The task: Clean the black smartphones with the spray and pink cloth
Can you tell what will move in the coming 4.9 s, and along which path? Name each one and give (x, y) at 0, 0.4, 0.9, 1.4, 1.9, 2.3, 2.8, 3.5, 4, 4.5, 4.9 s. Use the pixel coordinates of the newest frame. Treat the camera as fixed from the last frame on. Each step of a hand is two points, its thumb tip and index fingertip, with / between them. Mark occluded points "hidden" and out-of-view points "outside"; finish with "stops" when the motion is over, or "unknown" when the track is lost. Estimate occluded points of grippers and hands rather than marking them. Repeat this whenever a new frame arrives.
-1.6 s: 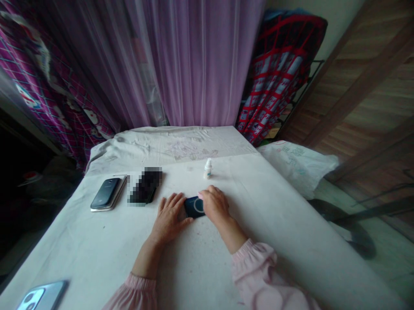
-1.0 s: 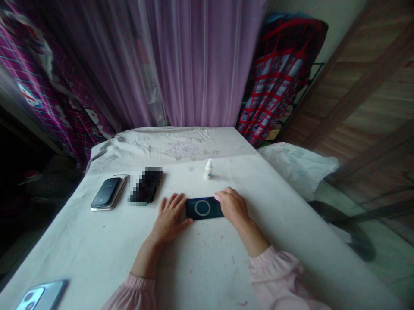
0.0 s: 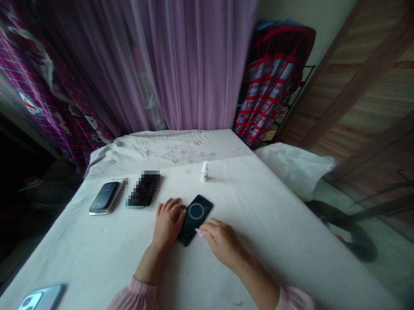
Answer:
pink cloth: (201, 232) (211, 197) (207, 200) (207, 202) (212, 204) (197, 214) (193, 215) (200, 219) (194, 223) (211, 216) (207, 217)
left hand: (185, 211)/(186, 208) (199, 229)/(194, 208) (192, 230)/(194, 206) (190, 229)/(188, 199) (188, 231)/(187, 207) stops
right hand: (205, 230)/(200, 234) (213, 195)/(208, 195) (211, 200)/(205, 200) (209, 201)/(203, 202) (216, 204)/(209, 201) (200, 214)/(193, 211) (197, 217)/(190, 213) (205, 221)/(197, 217) (199, 224)/(193, 221) (216, 216)/(208, 216) (211, 218)/(203, 219)

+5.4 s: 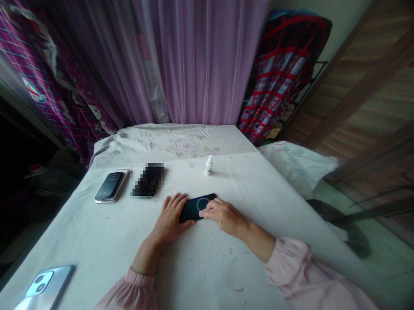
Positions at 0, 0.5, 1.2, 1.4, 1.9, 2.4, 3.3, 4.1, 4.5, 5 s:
pink cloth: (202, 214) (200, 213) (216, 214) (203, 219) (225, 210) (220, 205) (216, 196) (210, 198) (209, 199) (200, 201)
left hand: (192, 220)/(190, 199) (192, 220)/(190, 199) (189, 222)/(191, 198) (184, 223)/(190, 198) (184, 224)/(191, 199) (204, 218)/(199, 197) (203, 218)/(200, 198) (189, 221)/(185, 203) stops
right hand: (206, 214)/(199, 215) (203, 214)/(196, 216) (219, 214)/(212, 216) (204, 220)/(199, 223) (230, 210)/(221, 212) (221, 203)/(218, 203) (216, 194)/(214, 197) (209, 196)/(205, 199) (210, 197)/(206, 199) (200, 199)/(195, 200)

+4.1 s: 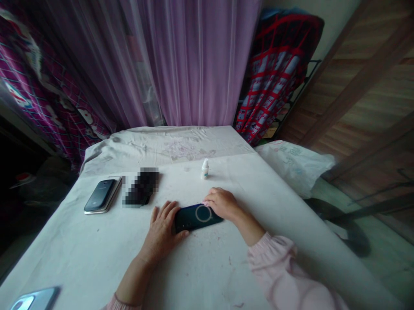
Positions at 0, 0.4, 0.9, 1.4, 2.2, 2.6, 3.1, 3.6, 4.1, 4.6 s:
black smartphone with ring on screen: (198, 215) (198, 217) (196, 218) (200, 215) (209, 211) (211, 213) (208, 219) stops
pink cloth: (207, 203) (207, 205) (197, 207) (230, 203) (216, 193) (235, 205) (230, 220) (224, 206) (222, 203) (230, 217)
left hand: (186, 230)/(181, 210) (186, 230)/(182, 209) (186, 230)/(181, 209) (188, 229)/(182, 209) (210, 241)/(211, 228) (207, 222)/(207, 197) (207, 229)/(201, 208) stops
right hand: (206, 202)/(203, 204) (208, 202)/(203, 204) (197, 205)/(192, 207) (230, 202)/(224, 202) (211, 183)/(207, 186) (230, 197)/(230, 201) (230, 217)/(228, 220) (222, 202)/(222, 209) (221, 199)/(220, 204) (227, 210)/(226, 217)

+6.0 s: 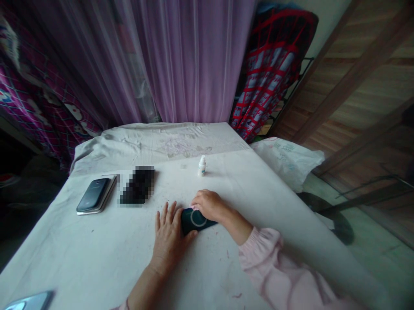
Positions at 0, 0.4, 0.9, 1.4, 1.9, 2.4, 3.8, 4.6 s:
black smartphone with ring on screen: (202, 217) (203, 216) (201, 217) (205, 215) (203, 216) (208, 215) (211, 238) (191, 219)
pink cloth: (195, 207) (211, 203) (190, 209) (226, 199) (215, 201) (186, 211) (215, 217) (211, 207)
left hand: (191, 228)/(182, 211) (191, 228)/(182, 211) (192, 228)/(182, 210) (192, 228)/(183, 209) (194, 229)/(184, 209) (196, 229)/(180, 205) (206, 228)/(194, 208) (189, 234)/(187, 211)
right hand: (193, 206)/(190, 207) (209, 201)/(205, 203) (188, 207)/(187, 211) (229, 197)/(224, 197) (215, 200)/(211, 202) (187, 209)/(185, 213) (217, 218)/(211, 217) (211, 206)/(208, 209)

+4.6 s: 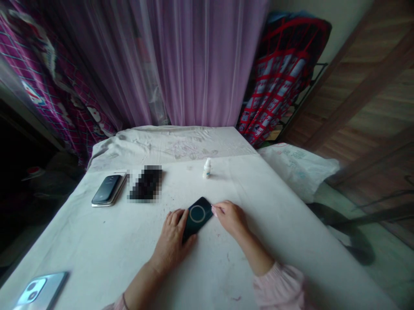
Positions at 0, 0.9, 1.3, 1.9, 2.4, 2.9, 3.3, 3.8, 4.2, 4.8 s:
black smartphone with ring on screen: (195, 219) (197, 210) (197, 210) (196, 210) (196, 211) (192, 211) (196, 212) (202, 208) stops
pink cloth: (215, 209) (211, 199) (214, 205) (212, 201) (209, 193) (208, 199) (205, 202) (185, 221) (182, 217) (184, 222)
left hand: (192, 233)/(192, 211) (194, 223)/(192, 202) (193, 221)/(192, 202) (193, 221)/(193, 202) (193, 221)/(193, 202) (180, 224)/(175, 205) (188, 227)/(184, 205) (184, 228)/(184, 204) (182, 229)/(184, 204) (178, 227)/(184, 204)
right hand: (216, 208)/(212, 211) (211, 198)/(208, 198) (213, 203)/(210, 202) (211, 200)/(209, 200) (208, 192)/(205, 192) (212, 202)/(205, 200) (209, 204)/(202, 203) (188, 222)/(181, 222) (183, 218)/(179, 221) (185, 221)/(180, 224)

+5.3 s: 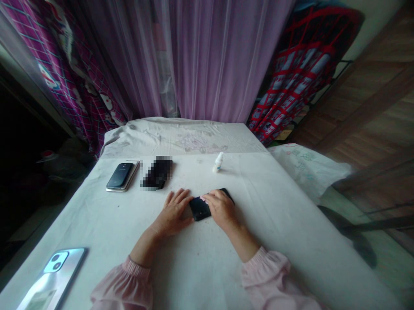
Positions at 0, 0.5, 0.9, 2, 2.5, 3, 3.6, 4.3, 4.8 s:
black smartphone with ring on screen: (208, 206) (217, 203) (216, 204) (216, 203) (216, 203) (217, 202) (218, 202) (214, 212) (215, 211)
pink cloth: (204, 198) (210, 217) (218, 212) (219, 213) (223, 201) (224, 200) (223, 206) (226, 218) (225, 205)
left hand: (191, 218)/(193, 198) (208, 224)/(206, 201) (207, 225)/(206, 201) (207, 224)/(206, 201) (208, 224)/(207, 202) (217, 231)/(209, 202) (222, 222)/(212, 197) (214, 224)/(211, 202) (214, 222)/(212, 201)
right hand: (209, 198)/(201, 197) (218, 217)/(209, 213) (224, 215)/(216, 212) (223, 215)/(216, 214) (229, 203)/(220, 201) (230, 203)/(221, 200) (228, 207)/(220, 206) (230, 217)/(223, 215) (231, 208)/(222, 205)

